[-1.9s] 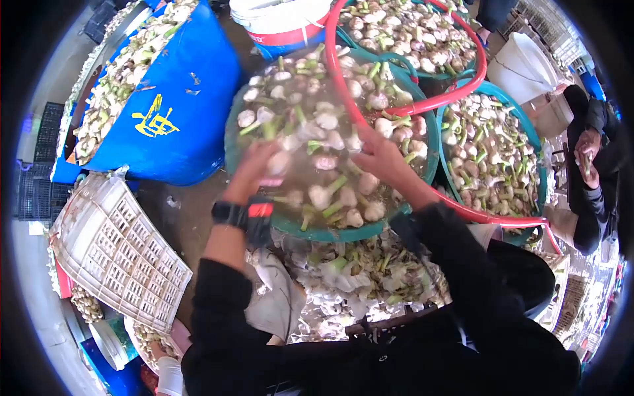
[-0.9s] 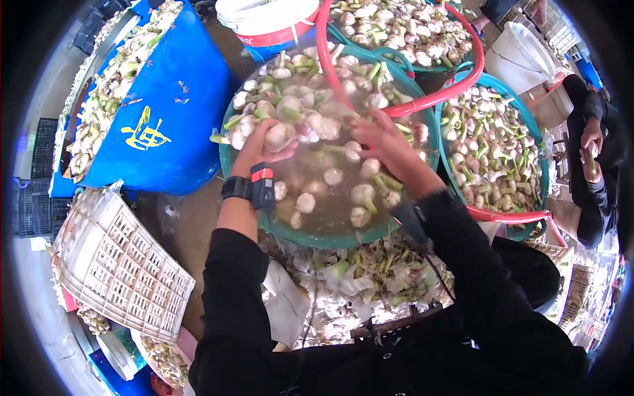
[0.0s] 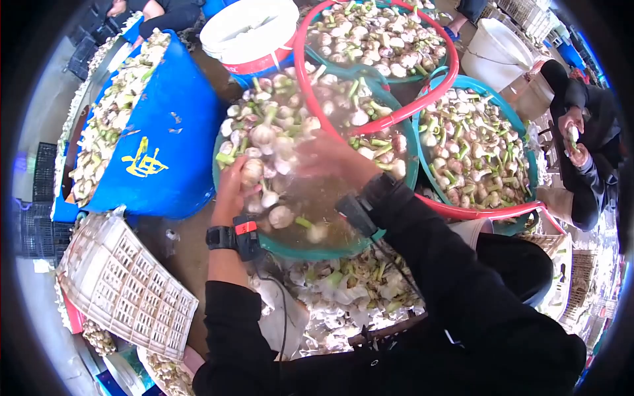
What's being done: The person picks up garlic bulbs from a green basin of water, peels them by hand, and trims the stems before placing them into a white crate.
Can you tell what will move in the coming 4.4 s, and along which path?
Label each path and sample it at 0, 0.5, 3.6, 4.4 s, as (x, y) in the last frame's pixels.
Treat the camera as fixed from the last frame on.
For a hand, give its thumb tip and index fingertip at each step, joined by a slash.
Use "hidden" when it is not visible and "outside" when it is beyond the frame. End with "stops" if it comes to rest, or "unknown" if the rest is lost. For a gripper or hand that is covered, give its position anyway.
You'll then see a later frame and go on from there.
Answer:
garlic bulb with green stem: (252, 171) (383, 228) (422, 286) (402, 267)
left hand: (246, 158)/(257, 160) (370, 236)/(366, 241) (411, 304)/(402, 292) (380, 275)/(371, 279)
right hand: (308, 151)/(301, 144) (385, 233)/(382, 212) (435, 273)/(424, 257) (419, 231)/(400, 244)

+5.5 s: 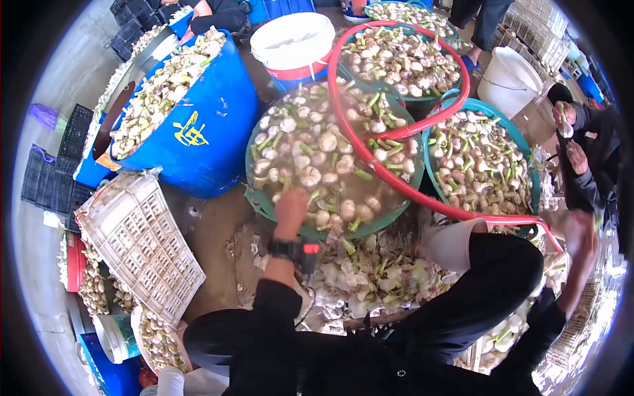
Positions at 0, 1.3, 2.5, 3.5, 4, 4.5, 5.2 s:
pinkish garlic bulb with green stem: hidden (378, 224) (383, 262) (401, 242) (414, 225) (404, 218) (411, 208)
left hand: (310, 198)/(306, 193) (370, 224)/(371, 223) (363, 222)/(364, 223) (370, 220)/(373, 215) (175, 107)/(169, 95) (270, 138)/(277, 136) (242, 107)/(242, 106)
right hand: (578, 229)/(578, 222) (382, 243)/(382, 214) (382, 248)/(370, 251) (406, 224)/(390, 223) (428, 224)/(415, 224) (414, 213)/(406, 210) (424, 209)/(409, 204)

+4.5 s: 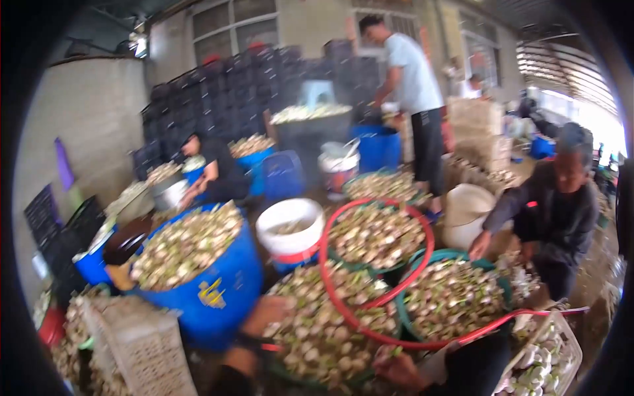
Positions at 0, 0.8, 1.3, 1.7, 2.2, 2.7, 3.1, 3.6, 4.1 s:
pinkish garlic bulb with green stem: (386, 357) (392, 350) (387, 359) (384, 357) (380, 359) (379, 369) (374, 372) (374, 371) (377, 363)
left hand: (285, 312)/(290, 311) (262, 286)/(261, 285) (338, 322)/(332, 318) (231, 272)/(230, 272) (371, 362)/(369, 363) (342, 353)/(340, 351) (364, 363)/(363, 359) (363, 374)/(363, 372) (367, 376)/(358, 378)
right hand: (393, 352)/(387, 352) (402, 348)/(390, 348) (401, 352)/(390, 352) (392, 350)/(385, 351) (389, 353)/(378, 352) (388, 359)/(372, 364) (378, 370)/(366, 369) (371, 375)/(368, 372) (384, 356)/(376, 354)

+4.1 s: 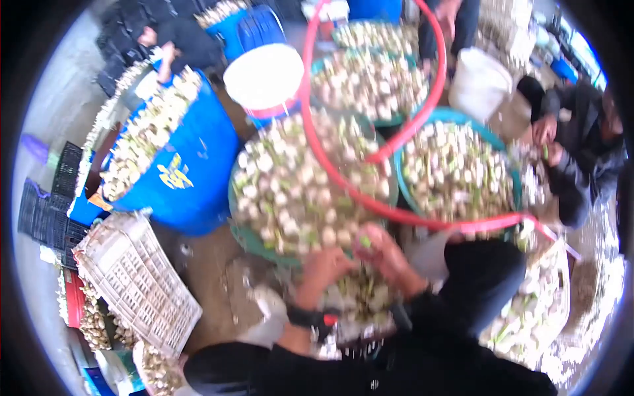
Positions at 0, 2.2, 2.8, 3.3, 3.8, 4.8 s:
pinkish garlic bulb with green stem: (365, 245) hidden hidden (355, 267) (348, 254) hidden

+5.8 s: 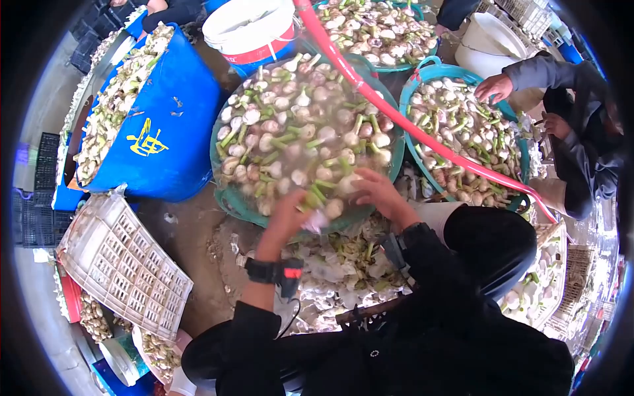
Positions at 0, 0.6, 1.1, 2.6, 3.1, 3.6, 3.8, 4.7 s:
white garlic bulb with green stem: (349, 184) (360, 216) (362, 221) (338, 220) (350, 219) (370, 197) (351, 212) (352, 207)
left hand: (307, 210)/(303, 196) (346, 214)/(347, 212) (348, 220)/(348, 215) (318, 222)/(319, 224) (292, 233)/(306, 223) (333, 267)/(324, 251) (345, 223)/(339, 218) (338, 220)/(327, 212)
right hand: (355, 185)/(353, 174) (357, 230)/(352, 206) (358, 238)/(355, 214) (344, 219)/(333, 207) (363, 198)/(346, 198) (376, 191)/(360, 185) (361, 198)/(343, 195) (366, 198)/(351, 199)

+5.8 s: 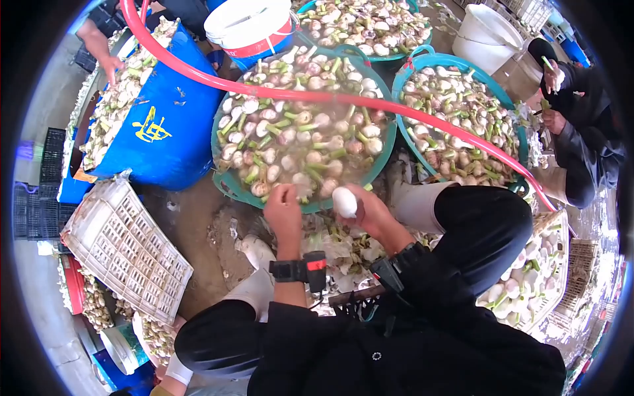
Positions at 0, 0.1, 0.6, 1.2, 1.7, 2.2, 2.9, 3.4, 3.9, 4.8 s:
white garlic bulb with green stem: (345, 202) (343, 201) (378, 188) (367, 198) (355, 197) (354, 205) (354, 205) (358, 214) stops
left hand: (301, 190)/(299, 189) (297, 190)/(300, 193) (302, 168)/(300, 158) (303, 160)/(295, 154) (309, 155)/(299, 150) (311, 145)/(307, 146) (326, 180)/(331, 184) (336, 184)/(338, 189) (334, 186)/(336, 187) (324, 186)/(330, 183)
right hand: (353, 182)/(337, 189) (349, 184)/(335, 193) (377, 174)/(371, 171) (358, 183)/(357, 178) (349, 179)/(347, 174) (343, 192)/(339, 184) (343, 177)/(337, 161) (345, 197)/(347, 168) (349, 193)/(347, 173) (357, 175)/(335, 185)

